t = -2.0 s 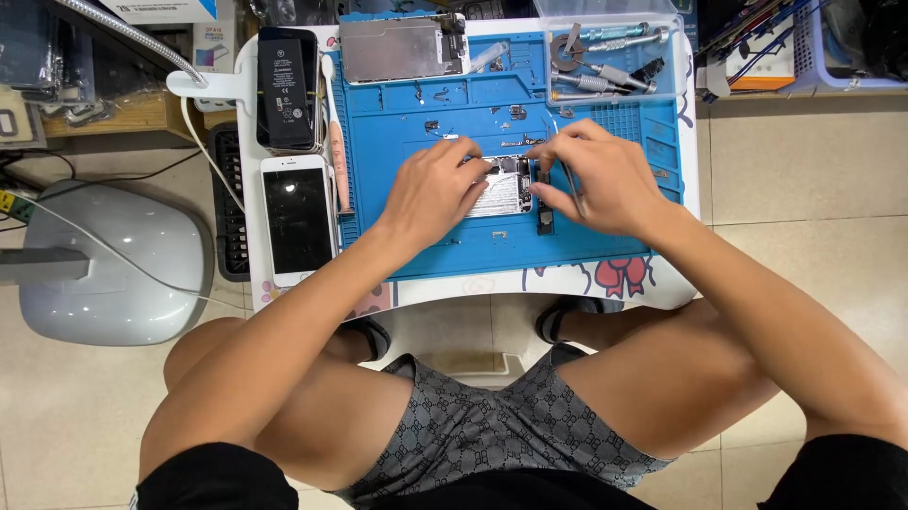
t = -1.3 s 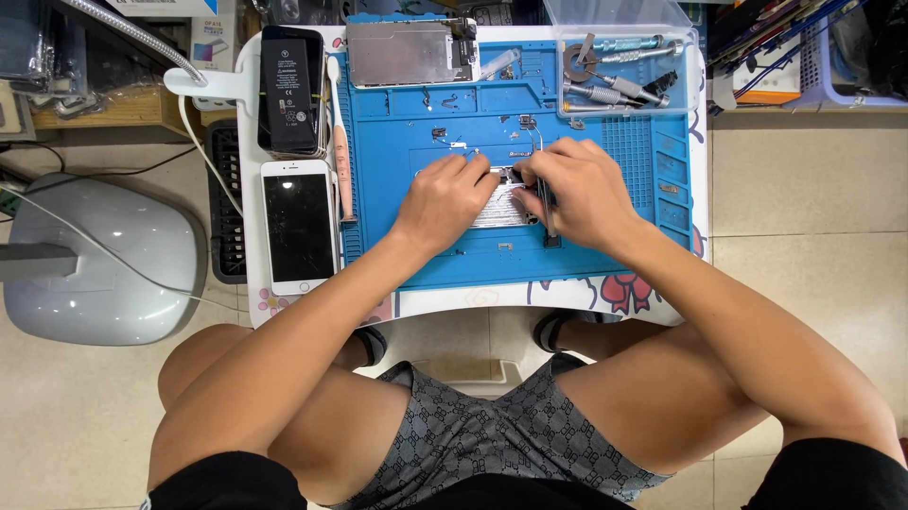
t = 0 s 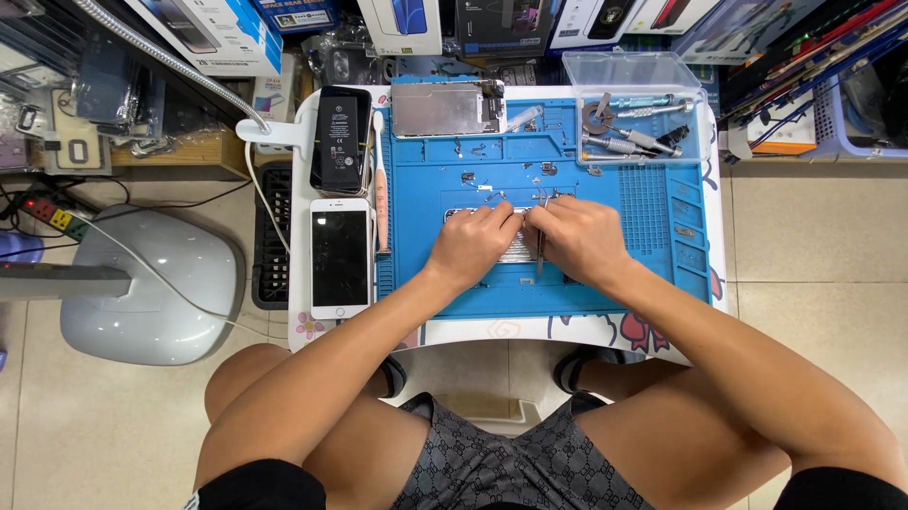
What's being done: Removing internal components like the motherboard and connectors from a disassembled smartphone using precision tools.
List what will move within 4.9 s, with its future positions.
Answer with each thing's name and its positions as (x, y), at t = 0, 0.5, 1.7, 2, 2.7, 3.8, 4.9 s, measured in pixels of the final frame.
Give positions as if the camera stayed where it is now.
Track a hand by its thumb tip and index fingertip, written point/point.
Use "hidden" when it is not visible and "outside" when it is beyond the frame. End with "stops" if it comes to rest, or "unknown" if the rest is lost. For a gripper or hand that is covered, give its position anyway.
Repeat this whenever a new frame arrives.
metal tweezers: (541, 244) (539, 246) (543, 243) (552, 236) (577, 221) (566, 225) (566, 232)
left hand: (506, 218)/(512, 221) (507, 217)/(513, 220) (505, 214)/(505, 225) (509, 214)/(511, 221) (511, 218)/(524, 221) (510, 218)/(528, 221) (515, 223)/(534, 223)
right hand: (536, 226)/(536, 231) (539, 224)/(533, 230) (532, 226)/(543, 232) (535, 223)/(546, 226) (551, 202)/(565, 205) (550, 211)/(556, 218) (562, 214)/(561, 225)

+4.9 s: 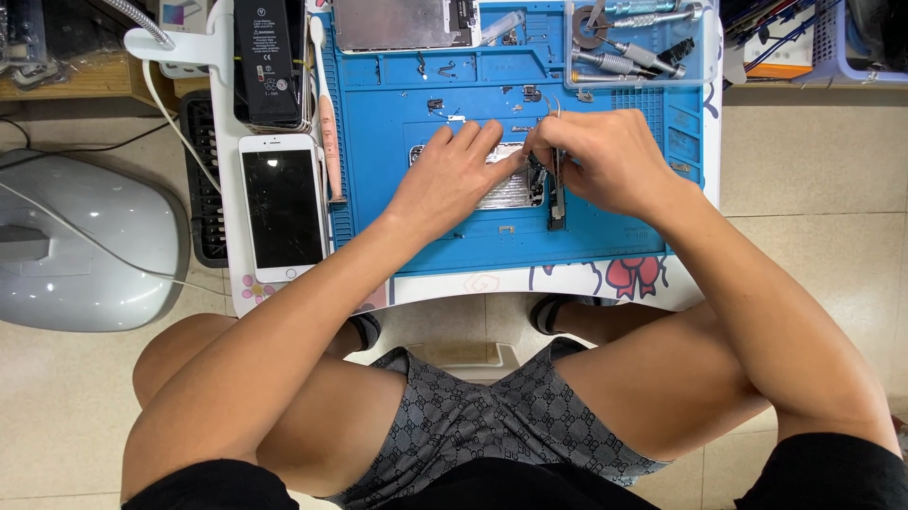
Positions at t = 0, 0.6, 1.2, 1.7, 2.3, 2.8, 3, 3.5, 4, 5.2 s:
metal tweezers: (555, 170) (546, 174) (567, 199) (563, 217) (557, 222) (557, 220) (558, 217) (557, 215) (558, 213) (570, 158)
black charging port flex cable: (532, 170) (532, 170) (527, 153) (522, 152) (522, 153) (520, 153) (522, 152) (518, 152) (518, 152) (530, 159)
left hand: (495, 159)/(516, 159) (493, 167)/(504, 168) (495, 189)/(503, 165) stops
right hand: (550, 148)/(549, 162) (542, 148)/(541, 162) (550, 189)/(564, 190) (544, 188)/(555, 201) (542, 191)/(544, 201) (538, 196)/(552, 204) (536, 193)/(551, 204) (537, 194)/(550, 202) (539, 195)/(552, 202) (553, 147)/(565, 149)

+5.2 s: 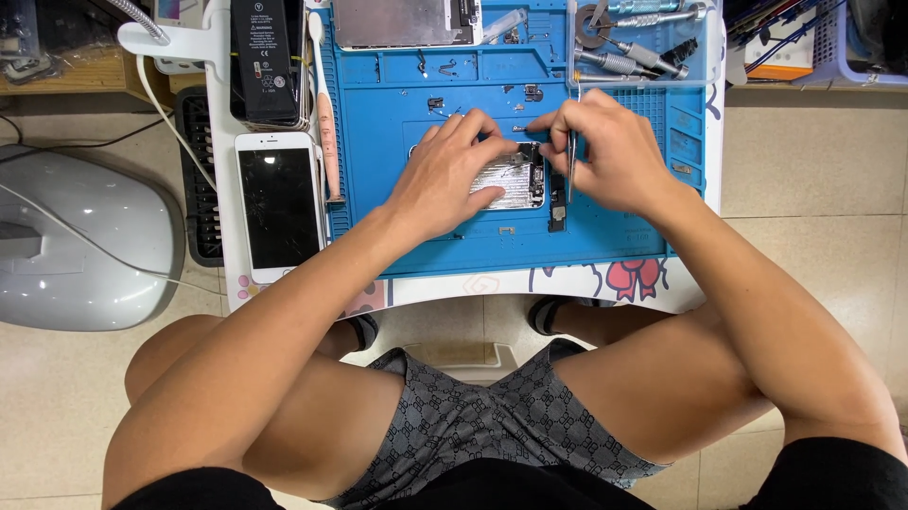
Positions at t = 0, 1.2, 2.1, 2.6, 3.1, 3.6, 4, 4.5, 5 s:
metal tweezers: (570, 159) (569, 154) (614, 144) (617, 140) (630, 142) (610, 141) (595, 139) (582, 145) (582, 139)
black charging port flex cable: (533, 162) (533, 169) (547, 148) (547, 150) (507, 111) (513, 125) (523, 143) stops
left hand: (499, 196)/(513, 146) (496, 191)/(503, 167) (526, 176)/(535, 163) (533, 188)/(541, 176) (503, 152)/(522, 120) (511, 163)/(536, 122) (523, 176)/(541, 146) (516, 182)/(530, 153) (515, 179)/(520, 145)
right hand: (553, 148)/(566, 150) (542, 149)/(558, 154) (555, 138)/(594, 133) (559, 131)/(589, 126) (614, 220)/(620, 58) (609, 140)/(585, 133) (548, 182)/(537, 163) (545, 186)/(531, 173) (544, 181)/(530, 167)

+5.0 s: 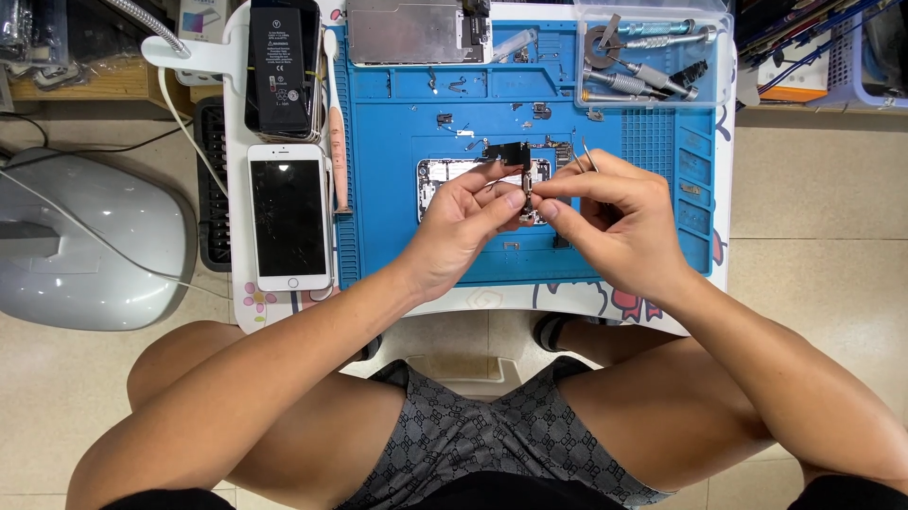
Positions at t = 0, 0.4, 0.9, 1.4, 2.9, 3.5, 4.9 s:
metal tweezers: (585, 162) (581, 162) (593, 146) (632, 112) (624, 115) (686, 102) (595, 196)
black charging port flex cable: (519, 164) (516, 169) (513, 143) (392, 56) (384, 57) (380, 47) (377, 53)
left hand: (518, 198)/(524, 164) (523, 200)/(531, 169) (517, 176)/(519, 147) (372, 66)/(376, 55) (364, 68)/(369, 50) (374, 70)/(361, 23) (482, 223)/(489, 195)
right hand: (545, 201)/(531, 188) (533, 227)/(534, 195) (541, 210)/(544, 169) (581, 160)/(583, 141) (581, 159)/(580, 151) (647, 111)/(685, 62) (574, 192)/(569, 196)

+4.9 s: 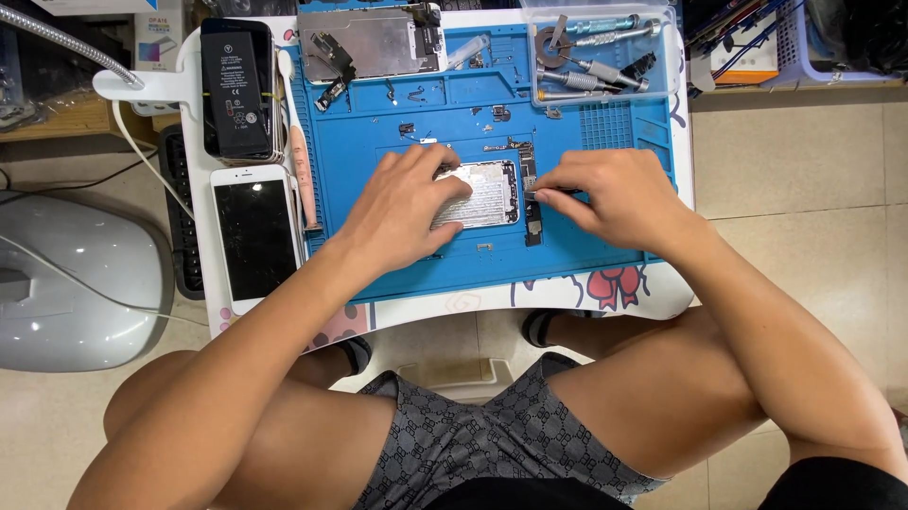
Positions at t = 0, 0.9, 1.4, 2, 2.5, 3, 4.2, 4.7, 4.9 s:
metal tweezers: (560, 191) (549, 187) (549, 186) (547, 188) (544, 190) (542, 189) (536, 183) (513, 190) (511, 197)
left hand: (454, 228)/(459, 199) (452, 227)/(460, 200) (452, 227)/(460, 200) (451, 226)/(459, 202) (451, 226)/(460, 203) (452, 226)/(460, 203) (452, 227)/(460, 203) (475, 210)/(471, 193) (475, 201)/(471, 204)
right hand: (539, 189)/(535, 193) (530, 187)/(527, 187) (527, 185)/(525, 183) (527, 188)/(526, 186) (528, 191)/(526, 188) (526, 188)/(523, 185) (539, 185)/(532, 182) (521, 194)/(515, 193) (519, 195)/(511, 195)

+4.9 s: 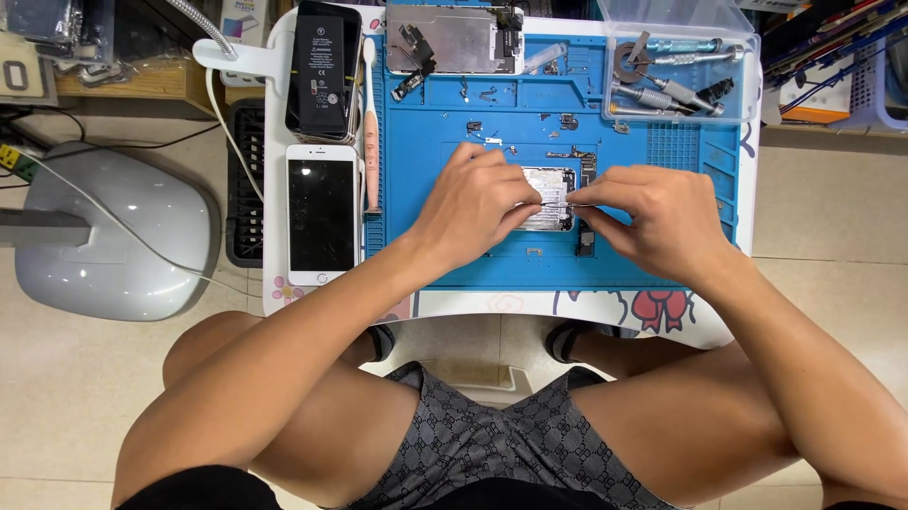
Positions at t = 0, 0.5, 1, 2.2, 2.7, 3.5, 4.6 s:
metal tweezers: (575, 204) (611, 175) (613, 173) (597, 187) (595, 187) (590, 187) (618, 185)
left hand: (534, 204)/(531, 207) (444, 93)/(439, 96) (441, 95)/(438, 92) (519, 231)/(521, 213) (521, 233)/(519, 215) (524, 230)/(521, 212) (534, 182)/(546, 181)
right hand: (583, 204)/(575, 203) (595, 177)/(595, 166) (600, 178)/(597, 167) (598, 191)/(599, 185) (597, 190)/(598, 186) (595, 183)/(592, 188) (587, 179)/(577, 179)

